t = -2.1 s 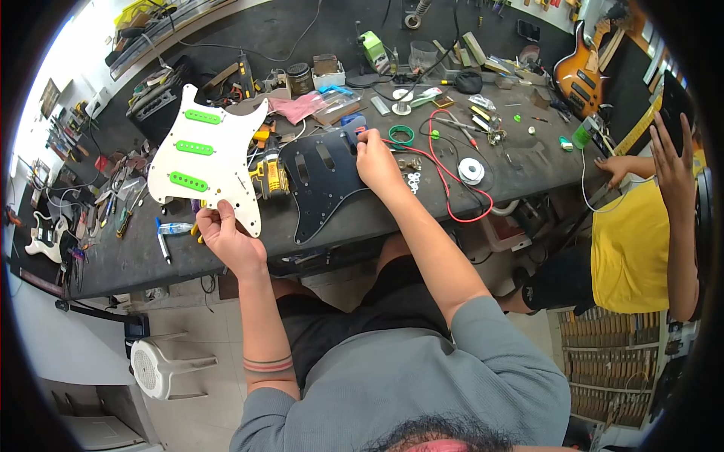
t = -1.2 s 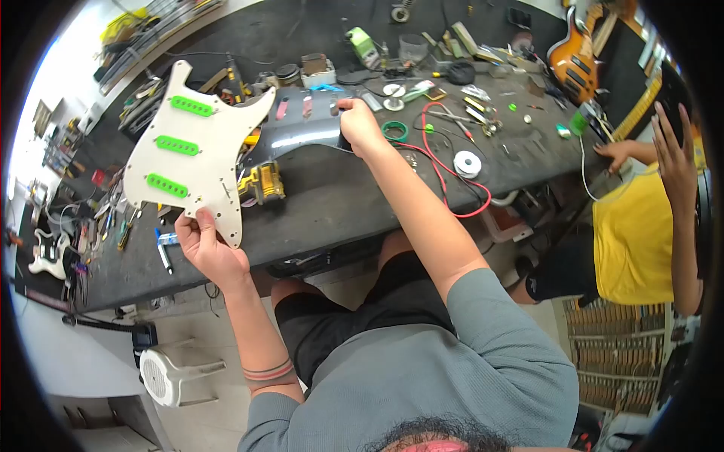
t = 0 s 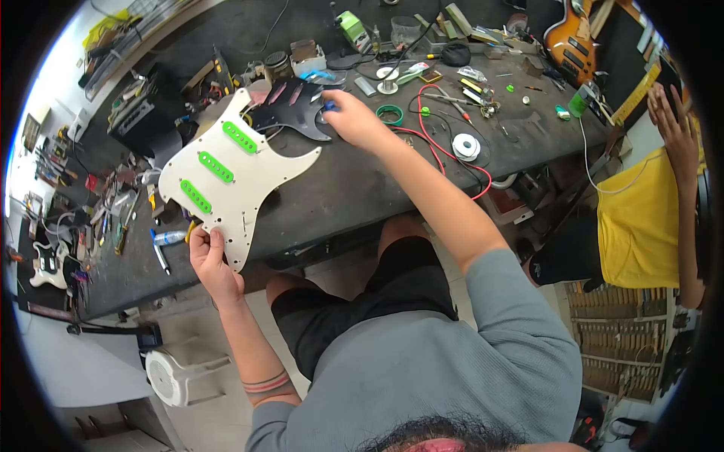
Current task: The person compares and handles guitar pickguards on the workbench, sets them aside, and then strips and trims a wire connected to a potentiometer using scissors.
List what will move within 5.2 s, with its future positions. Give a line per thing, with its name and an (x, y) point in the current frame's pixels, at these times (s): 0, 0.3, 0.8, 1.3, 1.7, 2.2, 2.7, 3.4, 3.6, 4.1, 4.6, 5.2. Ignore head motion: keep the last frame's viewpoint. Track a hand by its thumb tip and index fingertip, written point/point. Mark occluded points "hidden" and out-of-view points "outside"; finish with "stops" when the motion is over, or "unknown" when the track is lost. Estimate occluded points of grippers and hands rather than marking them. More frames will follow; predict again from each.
white pickguard with green pickups: (226, 176) (242, 196) (235, 213) (238, 199) (238, 185) (245, 177) (253, 178) (267, 173) stops
black pickguard: (288, 107) (292, 108) (283, 103) (305, 77) (472, 31) (496, 61) (497, 74) stops
left hand: (214, 228)/(214, 222) (225, 244)/(227, 237) (226, 260)/(225, 247) (227, 242)/(227, 227) (226, 227)/(226, 210) (236, 215)/(236, 193) (239, 214)/(242, 193) (245, 211)/(247, 194) (248, 211)/(251, 196) (249, 210)/(252, 197) (247, 212)/(249, 202) (248, 214)/(247, 200)
right hand: (327, 113)/(324, 98) (324, 152)/(320, 141) (289, 119)/(289, 110) (332, 80)/(326, 70) (510, 67)/(507, 40) (525, 76)/(518, 61) (523, 86)/(516, 78) (526, 114)/(525, 113) (525, 116)/(524, 115) (519, 117)/(517, 116) stops

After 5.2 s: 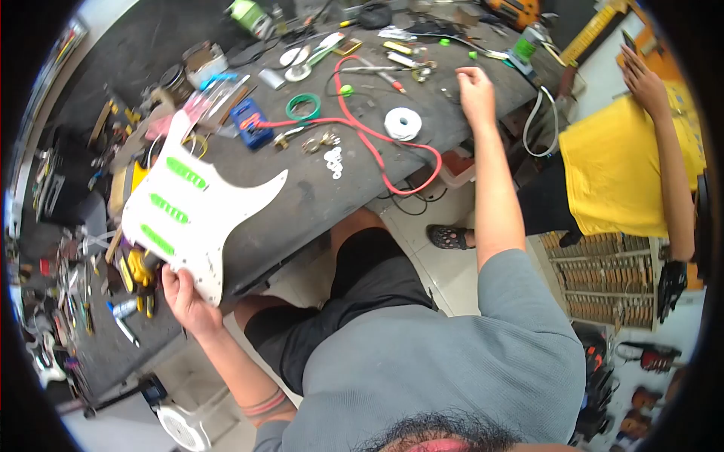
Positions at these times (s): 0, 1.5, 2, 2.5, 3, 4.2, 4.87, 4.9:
white pickguard with green pickups: (185, 214) (198, 223) (202, 219) stops
left hand: (181, 272)/(174, 256) (200, 267)/(198, 266) (206, 269)/(197, 261) (214, 275)/(197, 267) stops
right hand: (460, 72)/(458, 70) (239, 195)/(248, 191) (243, 203)/(258, 197) (263, 190)/(267, 187) stops

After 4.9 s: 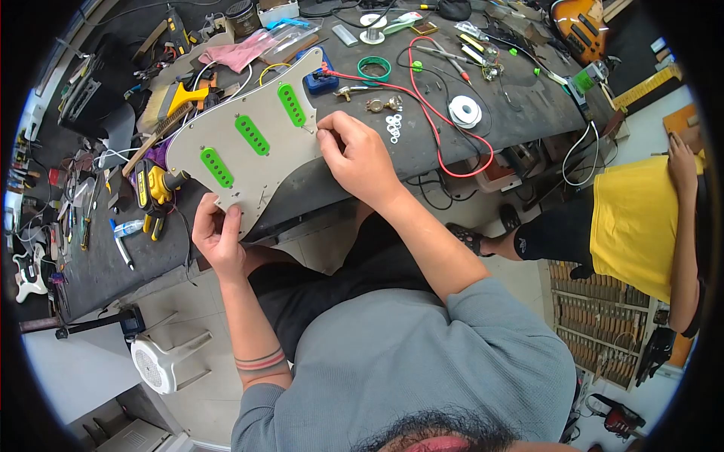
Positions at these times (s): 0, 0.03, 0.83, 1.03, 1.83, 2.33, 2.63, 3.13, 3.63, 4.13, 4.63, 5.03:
white pickguard with green pickups: (251, 149) (251, 149) (251, 149) (251, 149) (104, 235) (85, 265) (91, 258) (100, 251) (102, 249) (103, 253) (103, 259) (103, 259)
left hand: (235, 211)/(226, 197) (235, 211)/(226, 197) (234, 210)/(226, 197) (235, 210)/(227, 196) (126, 287)/(117, 294) (102, 304)/(101, 307) (104, 295)/(103, 295) (109, 284)/(105, 277) (112, 288)/(107, 278) (108, 285)/(100, 272) (260, 174)/(264, 150) (344, 117)/(340, 102)
right hand: (323, 135)/(325, 133) (323, 135)/(325, 133) (322, 134)/(324, 132) (323, 134)/(324, 133) (320, 145)/(310, 143) (304, 162)/(298, 159) (304, 162)/(298, 159) (308, 166)/(302, 158) (311, 166)/(308, 161) (351, 178)/(345, 167) (458, 77)/(458, 75) (480, 60)/(482, 58)

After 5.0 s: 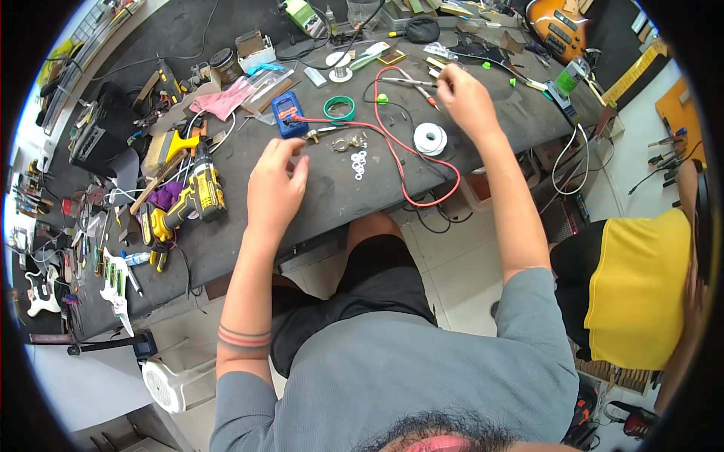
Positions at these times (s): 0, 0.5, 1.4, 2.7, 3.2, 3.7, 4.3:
small metal potentiometer: (312, 136) (303, 153) (285, 188) (268, 185) stops
thin black wire: hidden (452, 109) (340, 187) (329, 225) (332, 226) (330, 229) (317, 195)
left hand: (306, 162)/(302, 148) (315, 136)/(307, 134) (289, 196)/(289, 178) (319, 226)/(318, 232) (324, 233)/(322, 219) (322, 234)/(317, 235) (117, 138)/(115, 137)
right hand: (440, 82)/(443, 81) (449, 114)/(444, 107) (351, 192)/(351, 185) (336, 225)/(340, 220) (338, 227)/(340, 221) (335, 227)/(340, 225) (325, 196)/(329, 195)

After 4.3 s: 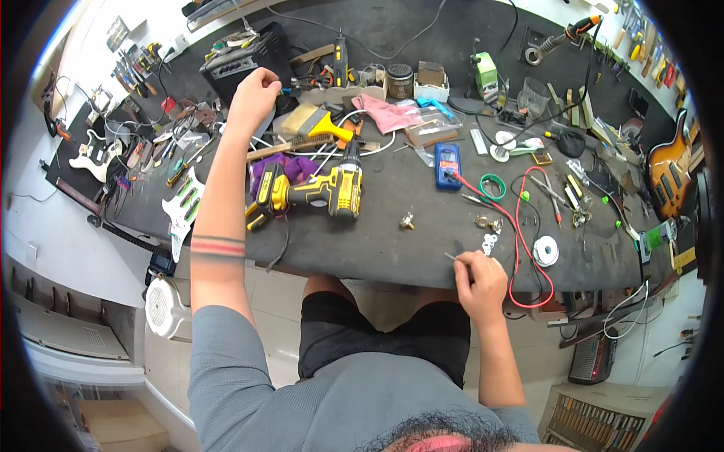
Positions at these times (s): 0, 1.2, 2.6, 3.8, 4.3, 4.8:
thin black wire: (452, 258) (451, 255) (451, 253) (457, 255) (463, 266) (449, 288)
black-handled scissors: hidden hidden hidden hidden (372, 337) (379, 358)
left hand: (275, 85)/(273, 82) (290, 74)/(290, 71) (325, 154)/(327, 150) (307, 136)/(298, 138) (352, 360)/(350, 354) (371, 373)/(381, 359)
right hand: (458, 262)/(463, 263) (458, 259)/(456, 255) (457, 256)/(458, 255) (462, 261)/(467, 258) (467, 273)/(471, 269) (454, 294)/(456, 292)

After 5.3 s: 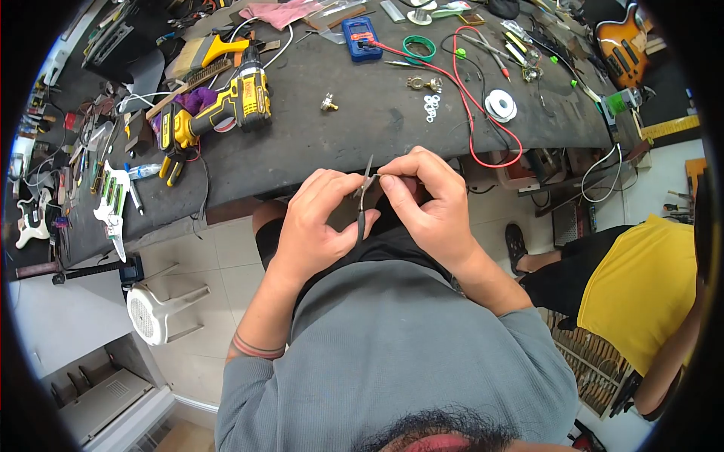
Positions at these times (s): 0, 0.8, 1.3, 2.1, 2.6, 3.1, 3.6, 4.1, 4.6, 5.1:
thin black wire: (377, 174) (376, 175) (370, 175) (372, 174) (386, 168) (374, 185) (360, 168) (357, 165) (353, 160) (364, 155)
black-handled scissors: (363, 192) (366, 191) (361, 190) (363, 189) (331, 184) (343, 177) (288, 162) (272, 161) (254, 161) (265, 146)
left hand: (372, 215)/(364, 181) (366, 208)/(367, 179) (359, 208)/(365, 176) (365, 207)/(367, 178) (352, 196)/(336, 166) (367, 188)/(345, 156) (322, 172)/(296, 145) (303, 170)/(277, 144) (282, 165)/(257, 142) (296, 156)/(271, 130)
right hand: (387, 180)/(386, 178) (380, 181)/(381, 180) (377, 181)/(375, 176) (377, 181)/(378, 181) (392, 176)/(378, 154) (385, 190)/(373, 144) (405, 173)/(407, 169) (412, 169)/(417, 167) (422, 167)/(424, 164) (435, 166)/(434, 160)

